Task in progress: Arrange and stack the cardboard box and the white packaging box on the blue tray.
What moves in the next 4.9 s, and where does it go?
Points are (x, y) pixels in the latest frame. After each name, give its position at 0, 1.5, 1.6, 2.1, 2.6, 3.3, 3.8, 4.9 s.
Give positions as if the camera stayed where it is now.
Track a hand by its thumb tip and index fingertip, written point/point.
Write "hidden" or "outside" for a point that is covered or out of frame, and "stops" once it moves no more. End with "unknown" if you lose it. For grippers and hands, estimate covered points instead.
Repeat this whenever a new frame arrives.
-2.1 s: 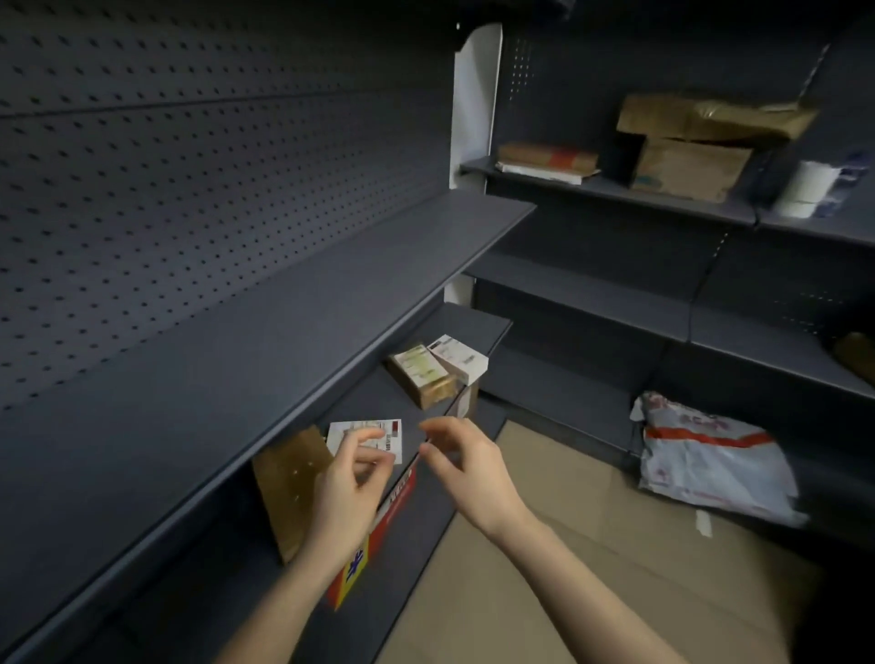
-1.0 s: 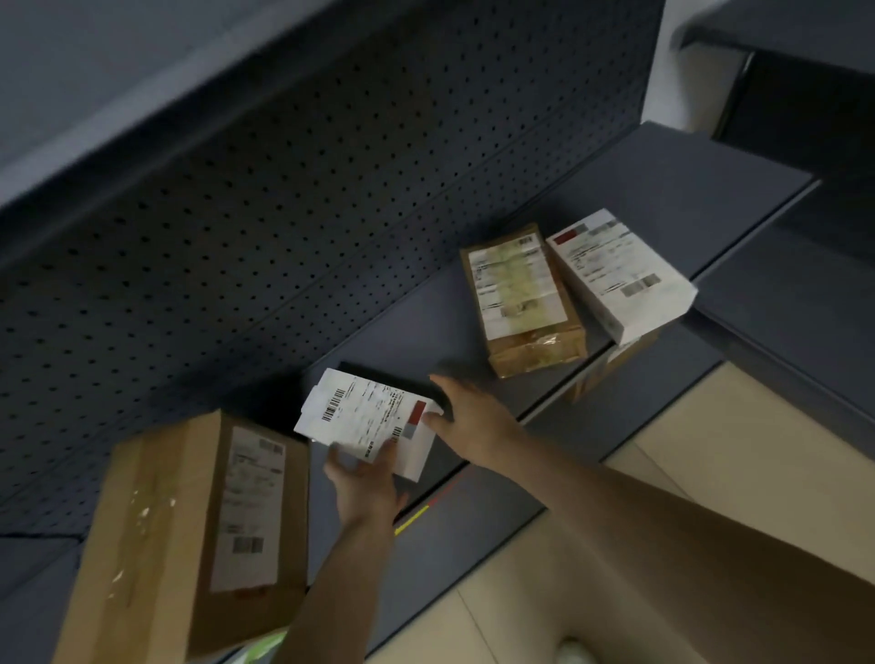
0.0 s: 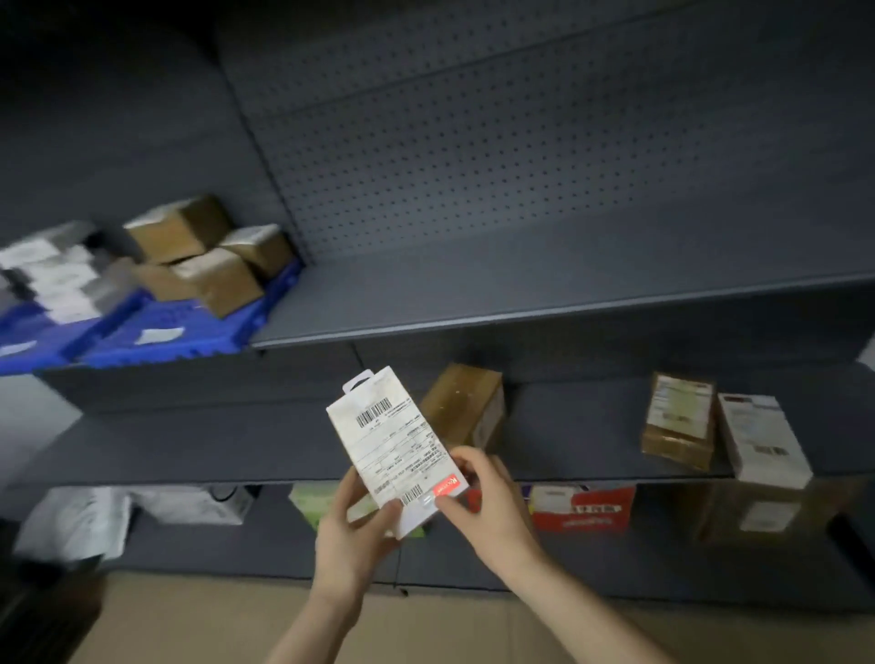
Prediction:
white labelled box with hang tab: (395, 449) outside outside outside outside hidden hidden hidden
left hand: (399, 508)/(388, 463) outside outside outside outside outside (192, 482)/(185, 480) (764, 454)/(748, 445)
right hand: (439, 503)/(442, 463) outside outside outside outside outside (166, 528)/(194, 516) (812, 473)/(839, 465)

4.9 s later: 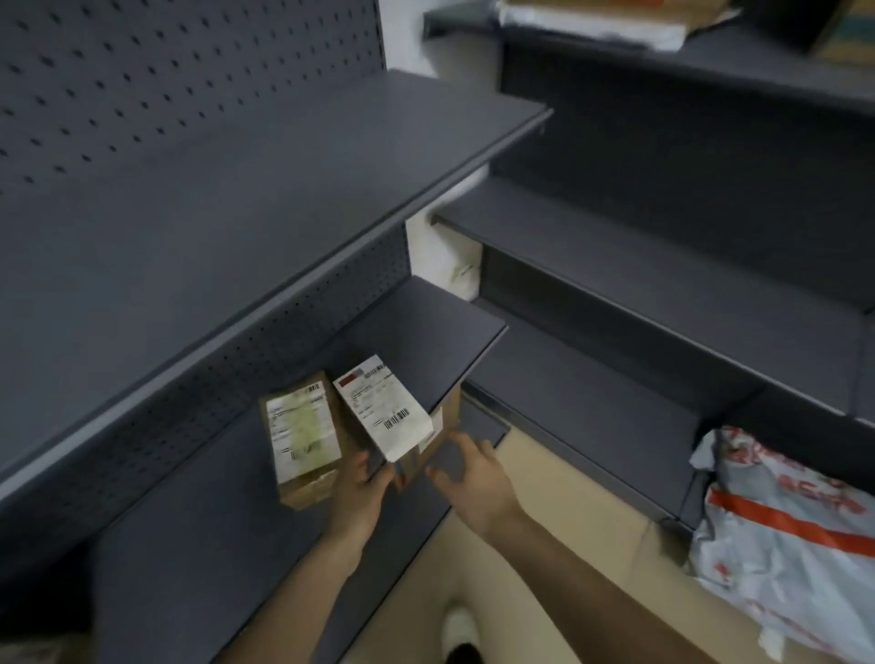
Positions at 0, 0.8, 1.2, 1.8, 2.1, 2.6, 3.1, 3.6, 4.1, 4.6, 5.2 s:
white box with shipping label: (384, 408) (383, 401) (229, 602) hidden hidden hidden hidden hidden hidden hidden hidden
left hand: (390, 463)/(376, 454) (383, 420)/(357, 408) (243, 618)/(159, 638) unknown
right hand: (430, 464)/(442, 429) (408, 412)/(403, 388) (297, 582)/(260, 549) unknown

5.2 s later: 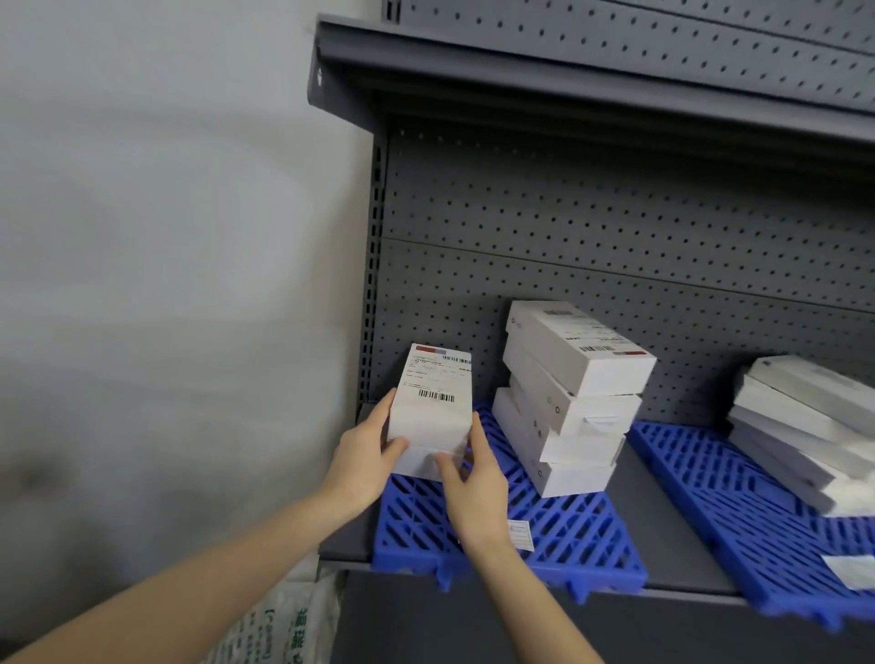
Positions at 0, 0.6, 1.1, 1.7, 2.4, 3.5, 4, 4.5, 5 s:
white box with shipping label: (433, 394) (436, 403) (432, 430) stops
white box with shipping label: (578, 346) (578, 346) (565, 347) (433, 372) (439, 369) stops
left hand: (403, 441)/(398, 382) (450, 394)/(428, 335) (598, 391)/(592, 334) (422, 416)/(420, 363) (420, 392)/(406, 351) (422, 411)/(403, 367) (419, 402)/(406, 360) (440, 412)/(413, 354) (444, 409)/(425, 343)
right hand: (439, 454)/(473, 408) (545, 420)/(548, 386) (607, 380)/(616, 340) (474, 415)/(471, 375) (449, 423)/(477, 376) (447, 424)/(483, 386) (438, 420)/(480, 385) (447, 422)/(496, 379) (471, 429)/(504, 377)

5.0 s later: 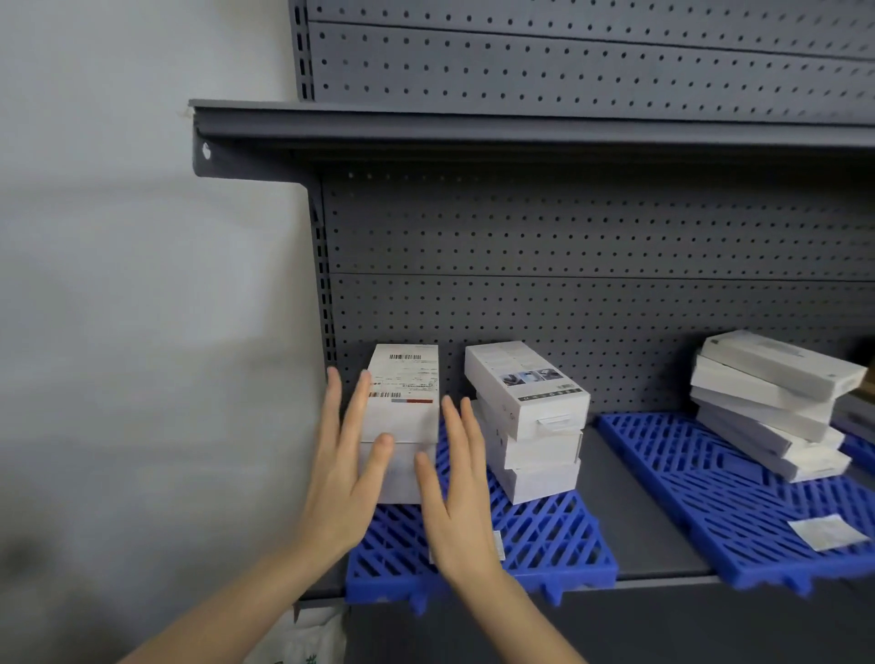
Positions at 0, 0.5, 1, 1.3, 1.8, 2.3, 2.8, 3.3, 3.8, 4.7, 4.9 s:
stack of three white product boxes: (528, 420) (546, 417) (566, 417) (560, 418) (547, 416) (551, 416) (545, 416) (540, 415) stops
pair of slim white boxes: (777, 375) (777, 375) (777, 375) (777, 375) (777, 375) (777, 375) (777, 375) (777, 375) (777, 375) (761, 374) (752, 375)
left hand: (389, 433)/(366, 371) (538, 439)/(502, 390) (572, 467)/(535, 409) (574, 470)/(537, 412) (563, 458)/(516, 403) (566, 454)/(533, 394) (565, 463)/(548, 399) (553, 461)/(538, 397) (580, 427)/(578, 369) outside/(831, 353) (868, 410)/(813, 354)
right hand: (418, 449)/(444, 393) (579, 429)/(604, 385) (588, 450)/(625, 398) (585, 451)/(618, 400) (580, 450)/(607, 401) (574, 451)/(611, 398) (574, 450)/(614, 400) (566, 448)/(612, 396) (627, 433)/(649, 386) outside (861, 380)/(855, 348)

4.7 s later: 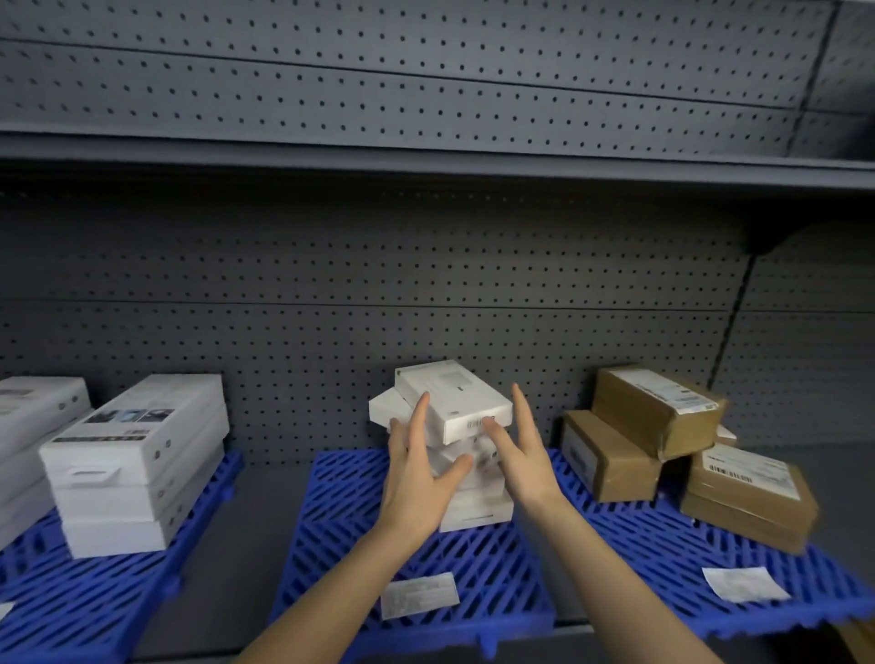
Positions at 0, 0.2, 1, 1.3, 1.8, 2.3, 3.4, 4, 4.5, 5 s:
pair of slim white boxes: (446, 408) (442, 407) (333, 491) (341, 478) (341, 470) stops
stack of three slim white boxes: (472, 490) (472, 490) (472, 490) (472, 490) (472, 490) (472, 490) (452, 459) (464, 462) (468, 458) (474, 455)
left hand: (474, 450)/(429, 388) (474, 451)/(429, 388) (311, 547)/(307, 473) (317, 521)/(307, 457) (311, 521)/(311, 471) (312, 527)/(308, 475) (467, 503)/(444, 441) (464, 515)/(431, 439) (465, 515)/(429, 445) (465, 510)/(442, 440)
right hand: (482, 414)/(512, 377) (477, 417)/(491, 381) (358, 520)/(372, 477) (364, 503)/(378, 464) (348, 502)/(375, 456) (345, 506)/(379, 456) (495, 478)/(499, 434) (506, 494)/(517, 446) (497, 509)/(515, 452) (500, 505)/(511, 451)

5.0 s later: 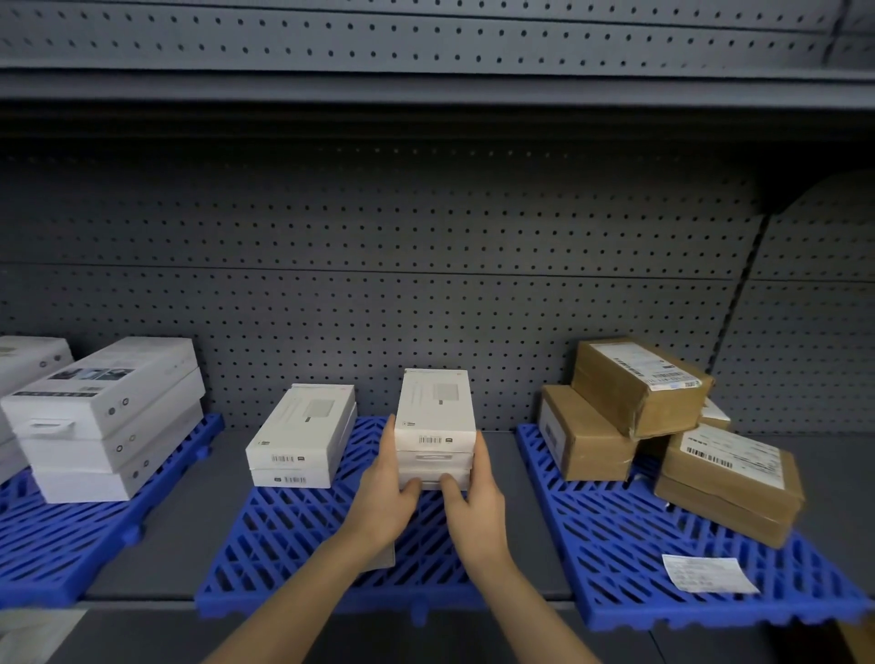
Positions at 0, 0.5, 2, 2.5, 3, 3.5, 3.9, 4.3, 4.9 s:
brown cardboard box with label: (641, 386) (641, 386) (595, 384) (577, 379) stops
brown cardboard box with wide label: (714, 413) (714, 413) (714, 413) (714, 413) (714, 413) (714, 413) (710, 401) (764, 372) (829, 427)
left hand: (415, 481)/(396, 410) (439, 430)/(442, 377) (611, 459)/(590, 399) (583, 460)/(567, 401) (644, 460)/(649, 431) (758, 442)/(699, 404) (716, 412)/(674, 385) (752, 379)/(734, 341) (835, 480)/(789, 404)
right hand: (447, 478)/(464, 423) (509, 457)/(537, 414) (635, 443)/(642, 398) (605, 441)/(626, 391) (717, 421)/(720, 381) (745, 413)/(733, 396) (731, 418)/(718, 396) (783, 392)/(778, 356) (858, 474)/outside

